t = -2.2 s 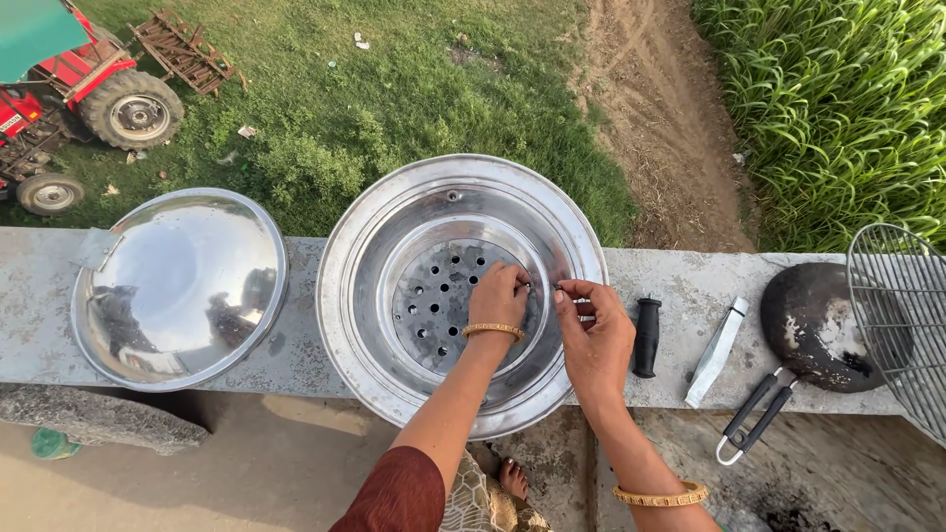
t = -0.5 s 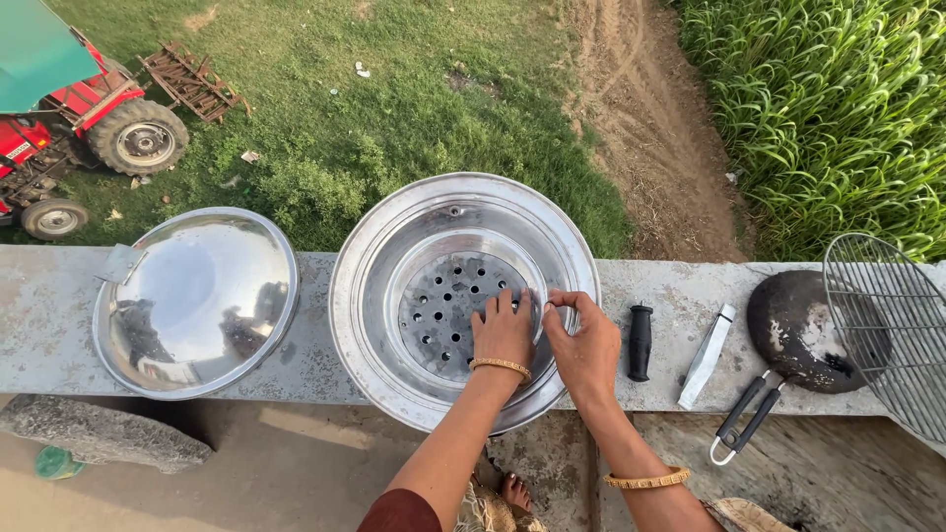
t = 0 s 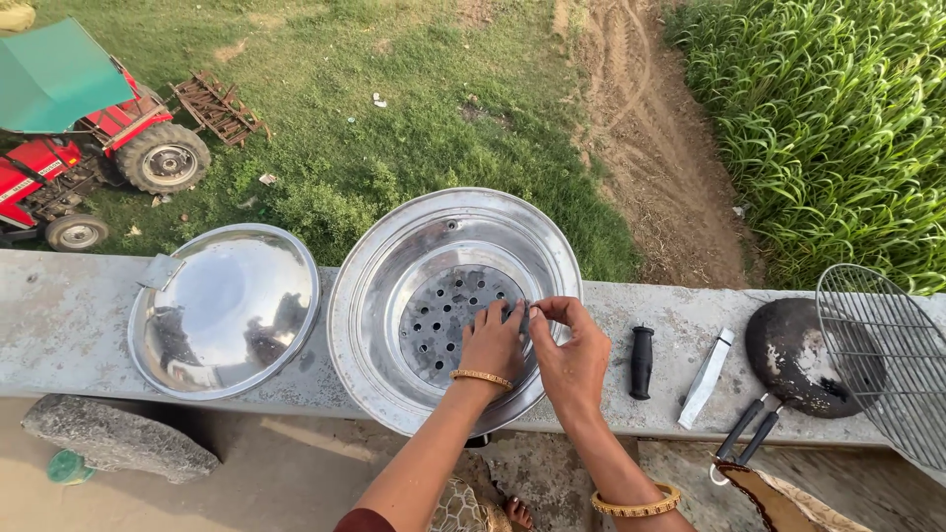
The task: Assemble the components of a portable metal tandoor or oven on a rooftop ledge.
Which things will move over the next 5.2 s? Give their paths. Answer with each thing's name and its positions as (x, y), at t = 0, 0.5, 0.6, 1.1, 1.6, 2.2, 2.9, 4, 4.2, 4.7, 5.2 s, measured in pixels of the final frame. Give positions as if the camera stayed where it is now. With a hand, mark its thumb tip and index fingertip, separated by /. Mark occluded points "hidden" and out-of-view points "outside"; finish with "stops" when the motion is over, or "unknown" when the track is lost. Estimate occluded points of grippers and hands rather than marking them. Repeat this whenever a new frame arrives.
steel tandoor body with perforated base: (458, 312) (433, 301) (428, 299) (416, 297) (392, 298) (367, 305) (359, 306) (428, 326) (431, 326) (436, 325) (447, 327)
small metal nut: (532, 306) (464, 283) (435, 284) hidden hidden (392, 258) (383, 245) hidden hidden hidden (446, 267)
left hand: (521, 339)/(521, 302) (494, 320)/(491, 293) (491, 315)/(486, 289) (459, 314)/(468, 281) (385, 297)/(387, 265) (381, 318)/(386, 312) (370, 301)/(388, 304) (417, 335)/(441, 325) (439, 349)/(448, 323) (425, 331)/(437, 312) (430, 354)/(440, 337)
right hand: (535, 311)/(541, 310) (460, 295)/(469, 289) (438, 293)/(448, 288) (367, 286)/(378, 279) (365, 247)/(365, 243) (402, 260)/(397, 262) (377, 251)/(385, 257) (457, 274)/(461, 282) (472, 280)/(481, 281) (497, 263)/(502, 264) (454, 269)/(454, 262)

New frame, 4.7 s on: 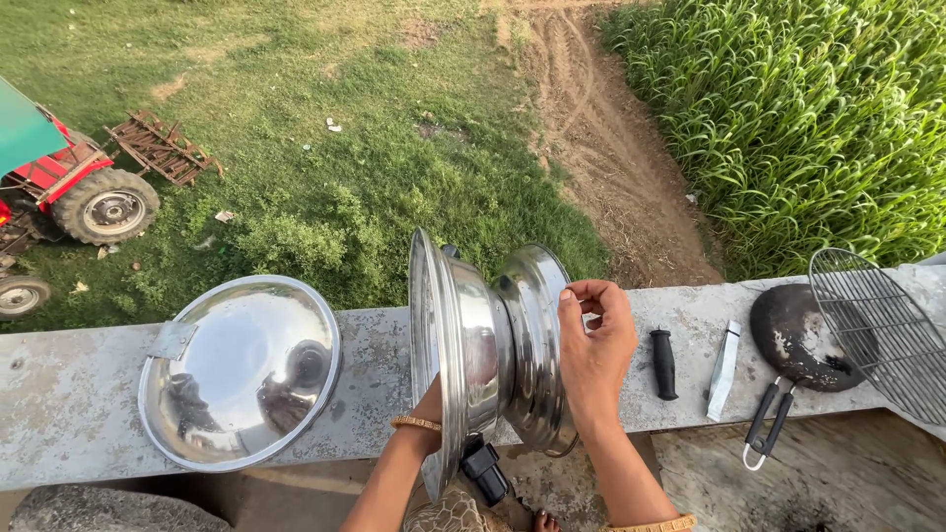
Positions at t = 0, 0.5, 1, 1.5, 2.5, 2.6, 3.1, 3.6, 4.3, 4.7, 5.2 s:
steel tandoor body with perforated base: (489, 356) (494, 356) (494, 362) (495, 364) (501, 370) stops
small metal nut: hidden (511, 301) (505, 307) (511, 317) (525, 326) stops
left hand: (487, 364)/(486, 342) (486, 385)/(488, 366) (494, 389)/(495, 380) (496, 393)/(496, 388) (498, 384)/(502, 365) (495, 385)/(502, 370) (497, 394)/(505, 382) (502, 394)/(499, 380) (505, 392)/(501, 362) (507, 385)/(502, 349) (513, 385)/(506, 337)
right hand: (567, 292)/(571, 292) (520, 302)/(518, 295) (513, 300)/(514, 302) (520, 307)/(525, 306) (533, 332)/(539, 325) (530, 332)/(535, 323) (528, 329)/(535, 327) (529, 329)/(532, 327) (533, 321)/(539, 319) (531, 328)/(540, 326) (529, 333)/(537, 329)

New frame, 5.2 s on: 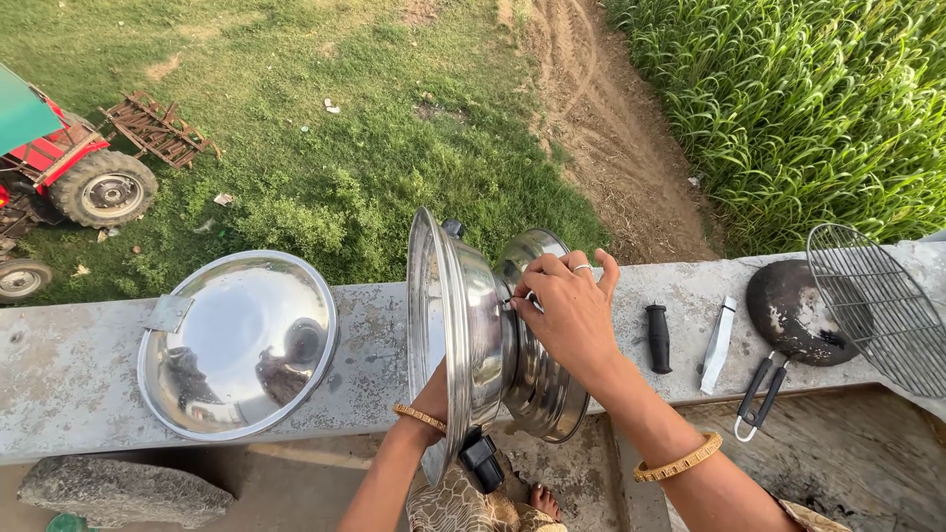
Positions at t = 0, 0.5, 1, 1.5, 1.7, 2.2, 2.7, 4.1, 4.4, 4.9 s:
left hand: (501, 357)/(495, 310) (505, 362)/(496, 325) (505, 372)/(506, 342) (507, 372)/(500, 330) (505, 369)/(498, 323) (503, 367)/(504, 338) (501, 366)/(502, 337) (497, 365)/(498, 331) (480, 324)/(481, 318) (477, 314)/(482, 324)

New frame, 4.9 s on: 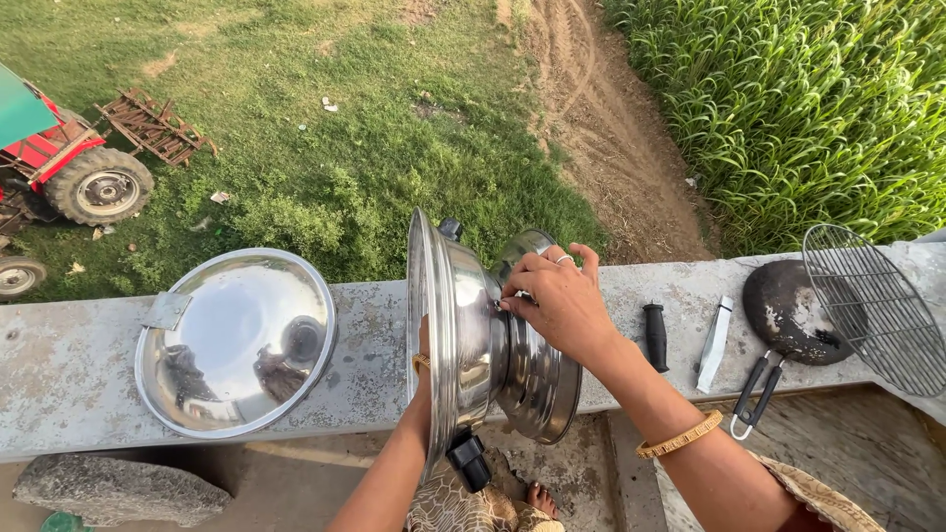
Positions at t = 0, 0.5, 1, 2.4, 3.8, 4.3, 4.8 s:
left hand: (475, 315)/(479, 326) (452, 314)/(471, 319) (454, 316)/(472, 321) (484, 306)/(490, 311) (487, 311)/(485, 309) (476, 307)/(481, 300) (492, 315)/(492, 307)

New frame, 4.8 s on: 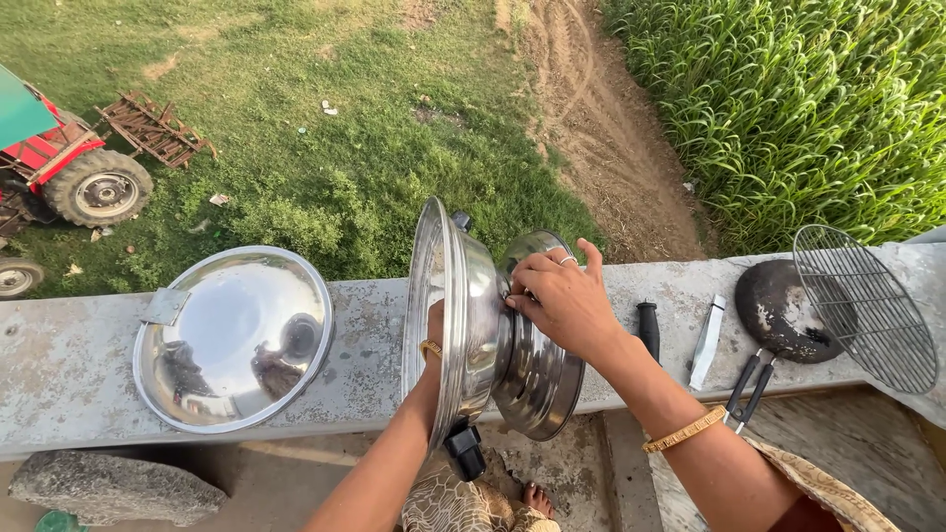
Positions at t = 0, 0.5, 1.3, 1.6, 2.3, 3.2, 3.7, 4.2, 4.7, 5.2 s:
left hand: (490, 311)/(490, 304) (490, 307)/(489, 306) (495, 308)/(493, 299) (499, 313)/(494, 303) (480, 304)/(490, 300) (478, 304)/(485, 297) (494, 317)/(492, 309) (482, 312)/(484, 302) (488, 317)/(489, 305) (516, 311)/(515, 297)
right hand: (512, 300)/(519, 295) (512, 296)/(510, 290) (519, 292)/(521, 286) (516, 303)/(519, 291) (514, 302)/(519, 297) (512, 302)/(515, 300) (509, 308)/(513, 303) (507, 303)/(508, 297) (511, 307)/(511, 300) (532, 307)/(534, 298)

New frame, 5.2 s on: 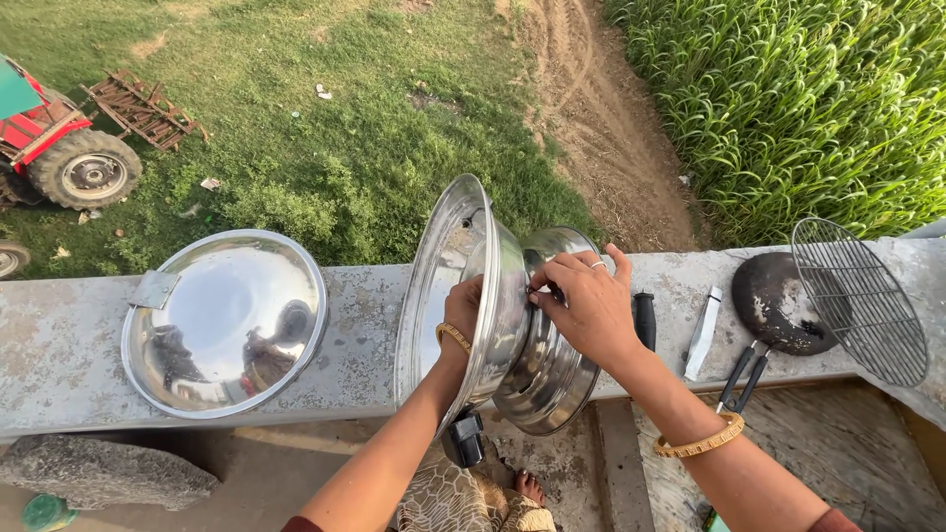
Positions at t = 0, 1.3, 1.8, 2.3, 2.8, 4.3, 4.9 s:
steel tandoor body with perforated base: (491, 319) (488, 322) (466, 318) (471, 302) (490, 305) (498, 310) (499, 305)
small metal nut: (529, 291) (548, 300) hidden hidden hidden hidden hidden
small dark bolt: hidden hidden (529, 292) (533, 282) (553, 283) stops
left hand: (518, 303)/(516, 289) (527, 303)/(522, 297) (527, 296)/(520, 290) (531, 292)/(528, 280) (552, 288)/(548, 283) (550, 296)/(547, 294) (553, 293)/(548, 292)
right hand: (536, 298)/(539, 289) (549, 305)/(551, 297) (549, 291)/(541, 277) (549, 300)/(541, 279) (574, 298)/(563, 290) (582, 281)/(565, 285) (580, 279)/(556, 282)

